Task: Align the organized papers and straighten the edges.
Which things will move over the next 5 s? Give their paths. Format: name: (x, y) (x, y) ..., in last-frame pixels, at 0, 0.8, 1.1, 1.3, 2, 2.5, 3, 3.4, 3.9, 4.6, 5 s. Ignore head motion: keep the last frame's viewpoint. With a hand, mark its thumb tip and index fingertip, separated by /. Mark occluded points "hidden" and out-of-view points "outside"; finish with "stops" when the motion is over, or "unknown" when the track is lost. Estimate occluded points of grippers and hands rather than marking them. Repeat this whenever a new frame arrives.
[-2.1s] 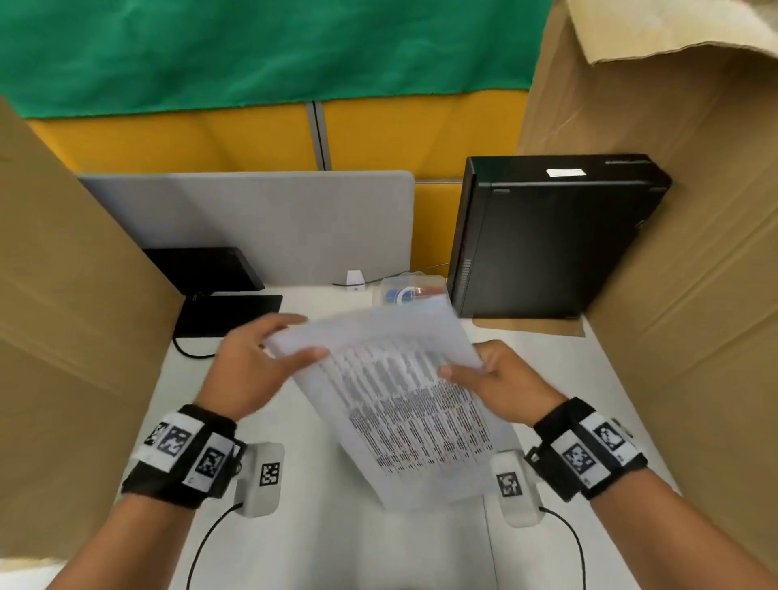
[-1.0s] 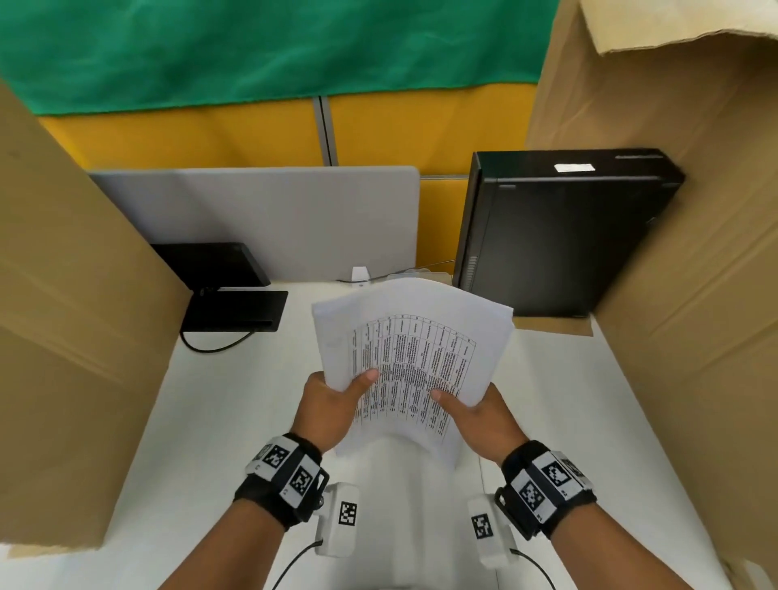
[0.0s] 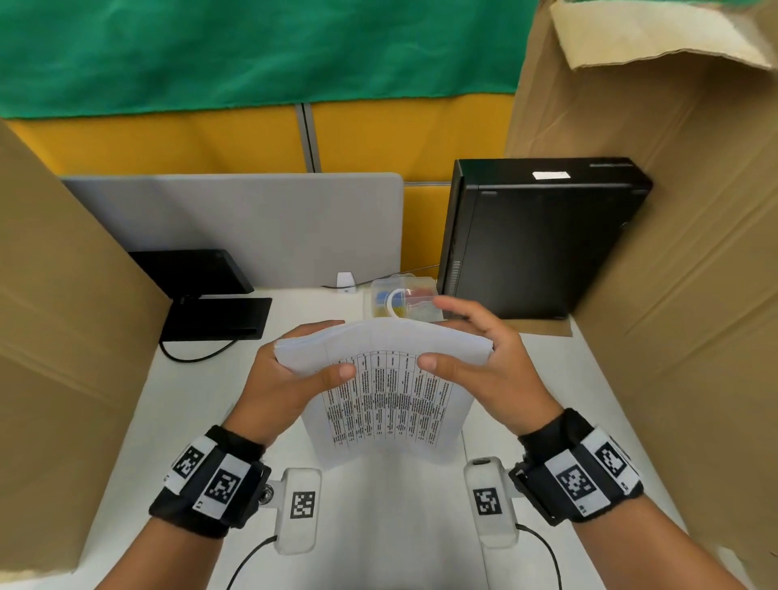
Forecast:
stack of printed papers: (385, 389) (380, 380) (382, 382) (384, 382) (381, 382) (380, 382) (378, 381) (378, 383) (368, 388) (371, 396) (367, 439)
left hand: (352, 370)/(345, 325) (343, 348)/(336, 339) (342, 350)/(337, 341) (349, 351)/(338, 342) (344, 356)/(337, 343) (344, 358)/(334, 329) (349, 376)/(339, 343) (337, 361)/(335, 337) (323, 345)/(325, 336) (332, 406)/(332, 377) (323, 390)/(327, 395)
right hand: (424, 361)/(434, 299) (470, 353)/(484, 337) (462, 339)/(471, 317) (465, 336)/(472, 314) (471, 325)/(471, 311) (468, 328)/(454, 311) (462, 355)/(449, 341) (460, 354)/(443, 347) (449, 358)/(435, 349) (411, 408)/(404, 389) (402, 427)/(406, 414)

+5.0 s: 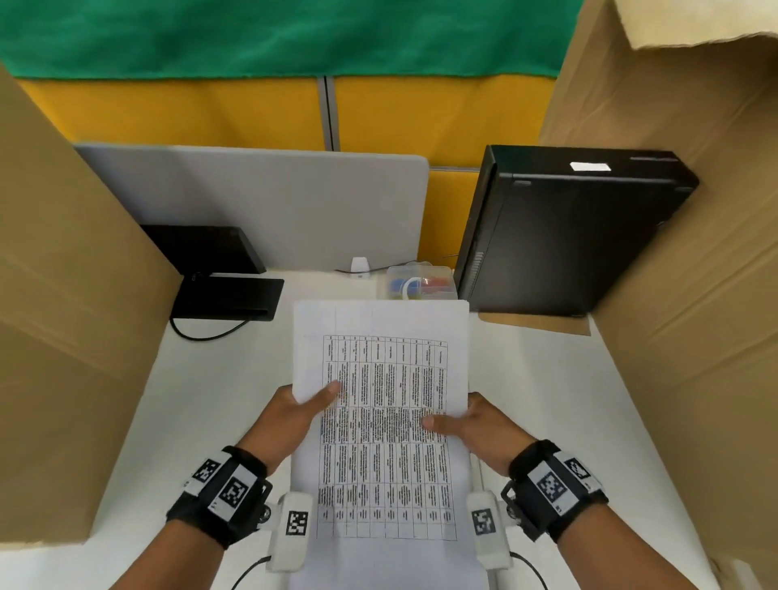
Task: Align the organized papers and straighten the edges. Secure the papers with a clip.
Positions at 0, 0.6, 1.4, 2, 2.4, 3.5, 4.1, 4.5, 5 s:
stack of printed papers: (383, 432) (340, 484) (336, 504) (330, 500) (379, 468) (414, 463) (414, 445) (405, 427) (405, 435)
blue binder clip: (362, 330) (362, 330) (362, 330) (357, 338) (408, 327) (442, 343) (436, 328) (425, 306) (435, 316)
left hand: (340, 380)/(343, 384) (309, 422)/(289, 441) (296, 448)/(293, 467) (296, 436)/(294, 453) (345, 410)/(334, 449) (376, 402)/(358, 434) (378, 390)/(374, 410) (364, 376)/(369, 375) (365, 377)/(368, 394)
right hand: (419, 422)/(422, 408) (358, 362)/(364, 348) (388, 356)/(397, 357) (358, 331)/(358, 337) (414, 325)/(416, 307) (442, 339)/(443, 331) (432, 314)/(427, 313) (432, 290)/(428, 285) (420, 345)/(430, 341)

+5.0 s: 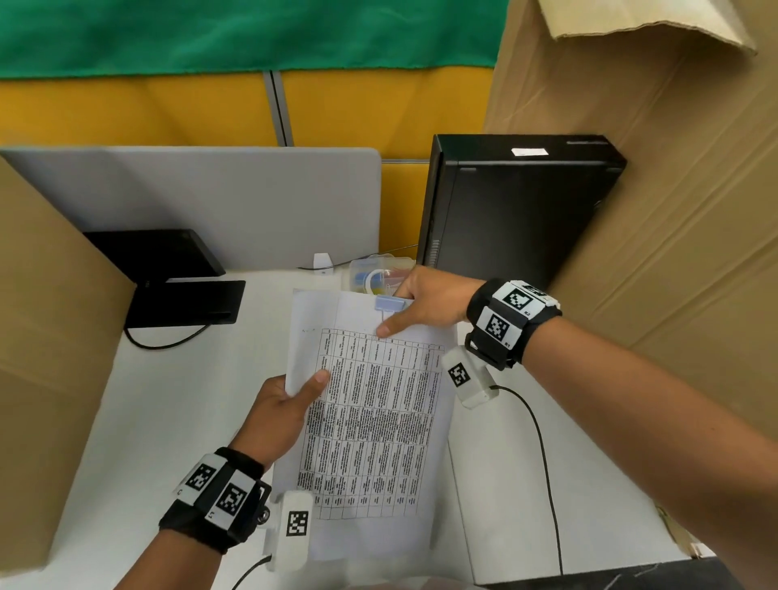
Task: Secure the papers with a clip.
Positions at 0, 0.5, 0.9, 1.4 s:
blue binder clip: (391, 303) (344, 312) (355, 345) (349, 342)
left hand: (326, 367)/(331, 384) (310, 358)/(300, 366) (296, 424)/(295, 410) (282, 458)/(277, 424)
right hand: (377, 331)/(389, 328) (405, 409)/(401, 393) (415, 440)/(413, 424) (392, 447)/(407, 421)

